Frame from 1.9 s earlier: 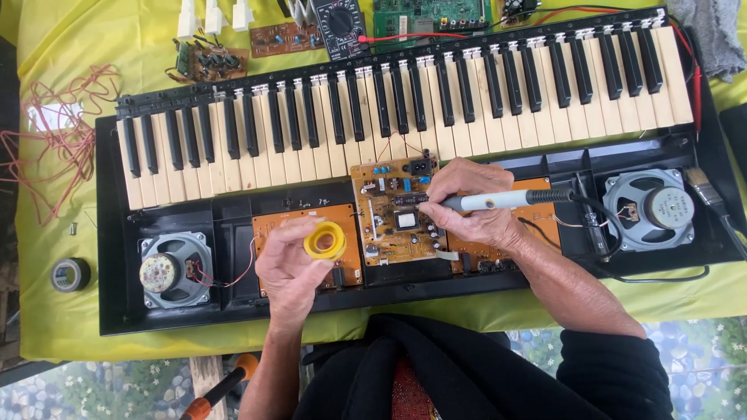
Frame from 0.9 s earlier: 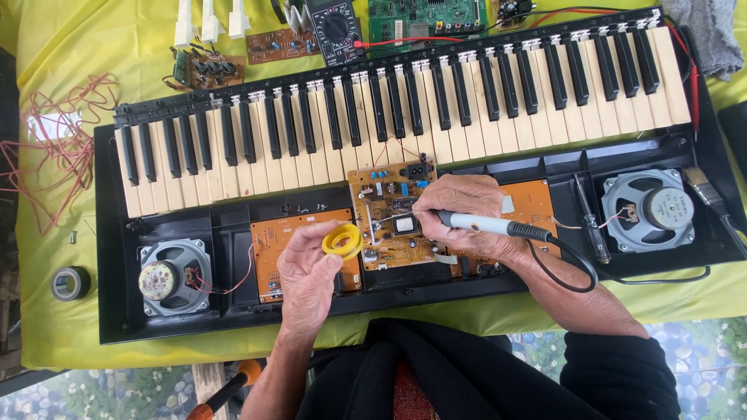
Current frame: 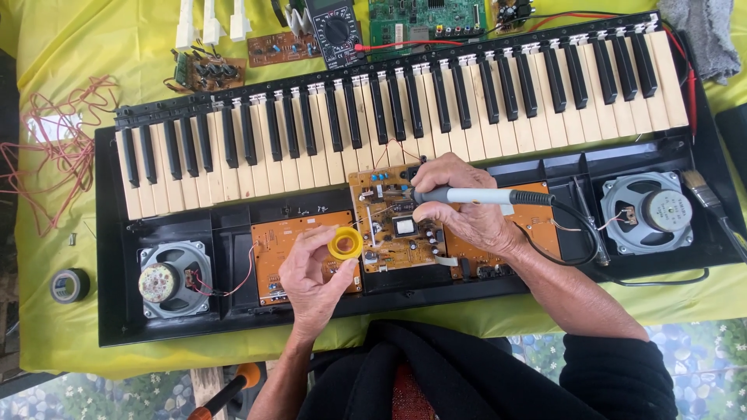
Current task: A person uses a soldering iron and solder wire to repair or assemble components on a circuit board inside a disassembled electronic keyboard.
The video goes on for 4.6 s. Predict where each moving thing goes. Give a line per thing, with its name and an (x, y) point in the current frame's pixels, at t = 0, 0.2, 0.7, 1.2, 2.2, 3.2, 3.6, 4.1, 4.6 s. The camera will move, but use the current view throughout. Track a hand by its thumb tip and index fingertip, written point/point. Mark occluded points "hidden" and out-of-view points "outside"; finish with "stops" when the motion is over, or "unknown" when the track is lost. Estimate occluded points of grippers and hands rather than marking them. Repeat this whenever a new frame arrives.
white and grey soldering iron: (469, 196) (465, 196) (451, 204) (450, 207) (448, 208) (455, 204) (448, 218) (450, 226) (467, 189)
left hand: (358, 258)/(336, 233) (360, 256)/(337, 233) (363, 254)/(339, 234) (363, 254)/(343, 235) (363, 252)/(344, 232) (342, 261)/(323, 240) (331, 262)/(323, 234) (340, 258)/(333, 233) (351, 270)/(333, 246)
right hand: (407, 209)/(418, 189) (404, 207)/(411, 188) (400, 211)/(408, 201) (401, 211)/(408, 203) (399, 211)/(406, 204) (402, 210)/(406, 206) (402, 213)/(398, 212) (407, 211)/(405, 217) (411, 205)/(412, 192)

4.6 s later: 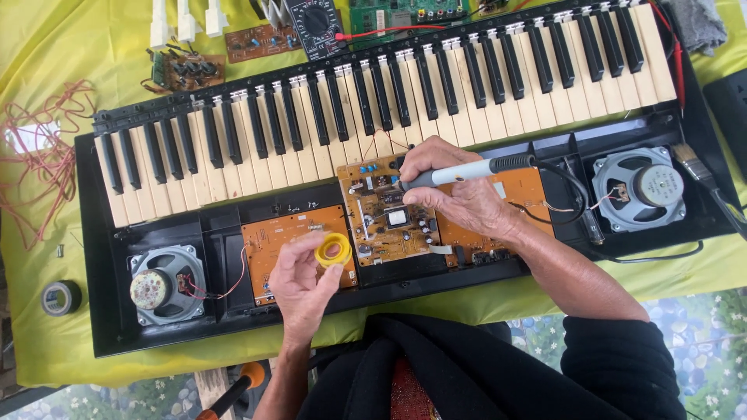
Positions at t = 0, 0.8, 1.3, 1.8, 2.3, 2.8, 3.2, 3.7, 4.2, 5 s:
white and grey soldering iron: (455, 174) (467, 245) (482, 260) (471, 278) (468, 278) (468, 280) (453, 290) (450, 294) (450, 297) (465, 302)
yellow solder wire spool: (333, 250) (342, 259) (342, 263) (353, 273) (357, 274) (359, 272) (360, 270) (360, 269) (362, 268) (369, 262)
left hand: (343, 263)/(323, 240) (355, 270)/(335, 253) (356, 271)/(334, 256) (366, 280)/(346, 269) (368, 279)/(351, 268) (369, 278)/(354, 268) (369, 277)/(354, 264) (371, 276)/(356, 262) (371, 276)/(355, 261) (380, 272)/(362, 256)
right hand: (400, 194)/(400, 180) (416, 238)/(418, 225) (428, 241)/(433, 233) (423, 256)/(429, 248) (421, 257)/(426, 250) (419, 265)/(431, 248) (408, 274)/(412, 258) (406, 275)/(412, 264) (403, 280)/(412, 266) (423, 279)/(424, 271)

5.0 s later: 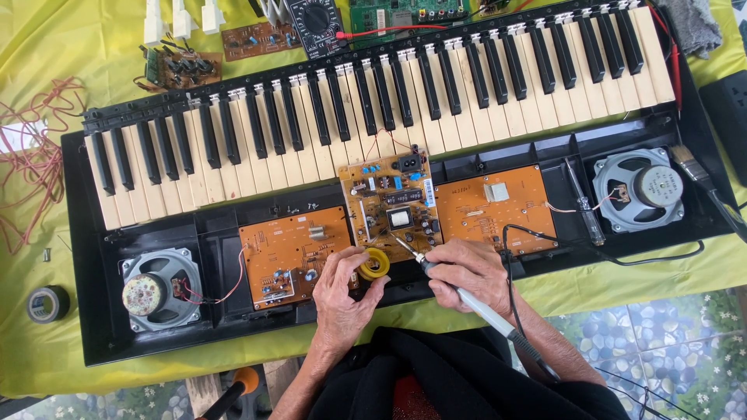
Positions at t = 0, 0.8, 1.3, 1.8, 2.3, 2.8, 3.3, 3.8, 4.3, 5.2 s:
white and grey soldering iron: (474, 303) (464, 297) (465, 298) (465, 296) (466, 295) (466, 296) (467, 296) (469, 296) (475, 295) (495, 269)
yellow solder wire spool: (373, 264) (378, 257) (377, 258) (376, 259) (370, 263) (366, 266) (365, 270) (365, 272) (354, 281) (373, 260)
left hand: (385, 274)/(367, 258) (392, 266)/(373, 252) (390, 267)/(371, 253) (389, 266)/(369, 254) (383, 271)/(363, 259) (377, 275)/(360, 262) (376, 278)/(359, 265) (376, 280)/(357, 267) (366, 291)/(349, 275) (381, 274)/(368, 257)
right hand: (431, 280)/(431, 272) (419, 272)/(418, 269) (419, 270)/(420, 270) (420, 270)/(421, 267) (422, 270)/(422, 268) (418, 273)/(425, 264) (419, 271)/(426, 265) (422, 268)/(430, 264) (430, 264)/(432, 261) (455, 254)/(455, 245)

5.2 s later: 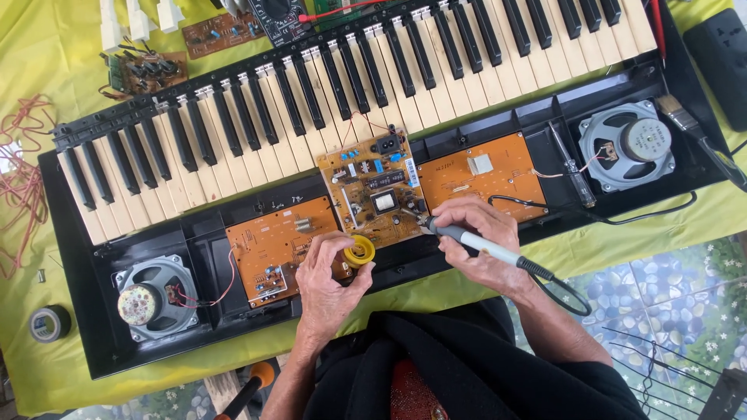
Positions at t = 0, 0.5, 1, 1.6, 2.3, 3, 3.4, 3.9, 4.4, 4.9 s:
white and grey soldering iron: (481, 244) (478, 259) (473, 259) (479, 262) (489, 264) (476, 263) (480, 264) (479, 264) (475, 262) (472, 262)
right hand: (440, 233)/(439, 224) (434, 244)/(439, 232) (430, 243)/(435, 233) (437, 245)/(442, 238) (449, 243)/(451, 239) (435, 244)/(440, 237) (440, 245)/(443, 241) (439, 246)/(443, 241) (432, 243)/(439, 235) (429, 245)/(435, 236)

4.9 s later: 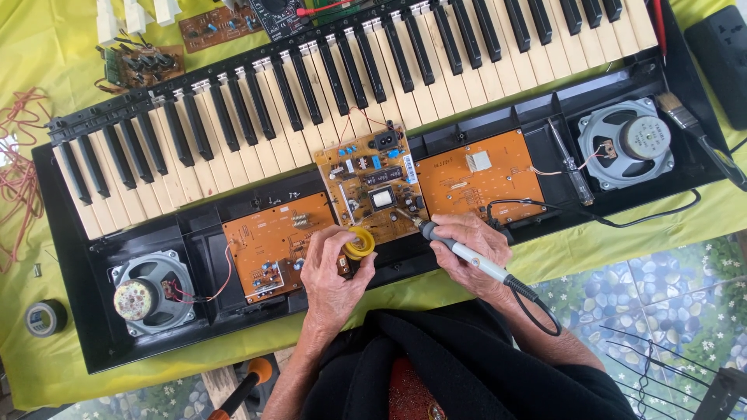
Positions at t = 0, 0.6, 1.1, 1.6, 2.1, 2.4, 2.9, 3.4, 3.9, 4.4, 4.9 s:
white and grey soldering iron: (472, 257) (469, 256) (467, 256) (468, 250) (462, 252) (456, 257) (456, 265) (453, 262) (460, 264) (466, 258) (476, 259)
yellow solder wire spool: (358, 243) (356, 243) (354, 245) (350, 248) (346, 250) (345, 250) (348, 252) (331, 257) (342, 255) (339, 257) (327, 262)
left hand: (373, 250)/(355, 237) (371, 250)/(352, 239) (368, 252)/(349, 242) (363, 254)/(344, 245) (361, 254)/(340, 247) (360, 254)/(339, 247) (362, 259)/(340, 250) (350, 264)/(323, 255) (356, 260)/(336, 251) (356, 260)/(332, 251) (342, 268)/(313, 255)
right hand: (428, 240)/(435, 231) (426, 239)/(430, 229) (423, 242)/(427, 228) (423, 240)/(430, 228) (418, 242)/(422, 230) (412, 245)/(417, 233) (411, 253)/(415, 240) (412, 253)/(417, 234) (415, 248)/(420, 237) (421, 241)/(426, 233) (433, 245)/(435, 235)

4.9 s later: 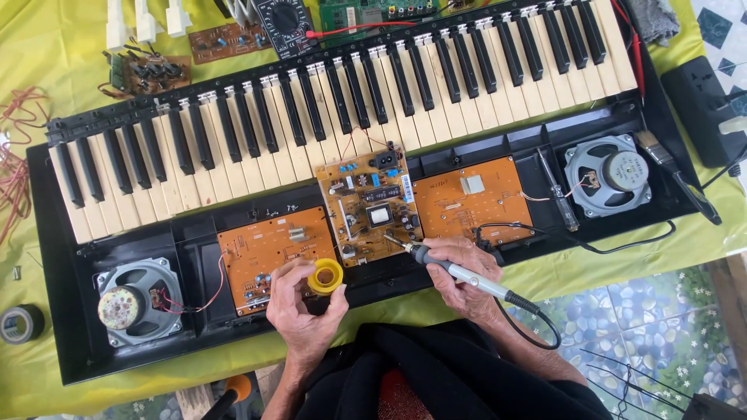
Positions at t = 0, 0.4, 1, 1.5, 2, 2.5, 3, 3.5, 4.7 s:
white and grey soldering iron: (469, 278) (468, 278) (493, 258) (476, 213) (468, 218) stops
yellow solder wire spool: (324, 275) (337, 267) (348, 237) (364, 207) (364, 209) (369, 214) (363, 207) (357, 200) (355, 214)
left hand: (339, 282)/(312, 268) (352, 273)/(328, 258) (355, 244)/(342, 231) (361, 217)/(363, 195) (356, 215)/(362, 198) (357, 217)/(365, 202) (358, 213)/(362, 211) (352, 210)/(355, 203) (346, 219)/(349, 199)
right hand: (429, 262)/(431, 252) (428, 262)/(430, 252) (451, 235)/(456, 229) (430, 180)/(443, 180) (418, 210)/(428, 193) (416, 205)/(422, 192) (415, 209)/(423, 196) (418, 210)/(425, 193) (415, 211)/(424, 199)

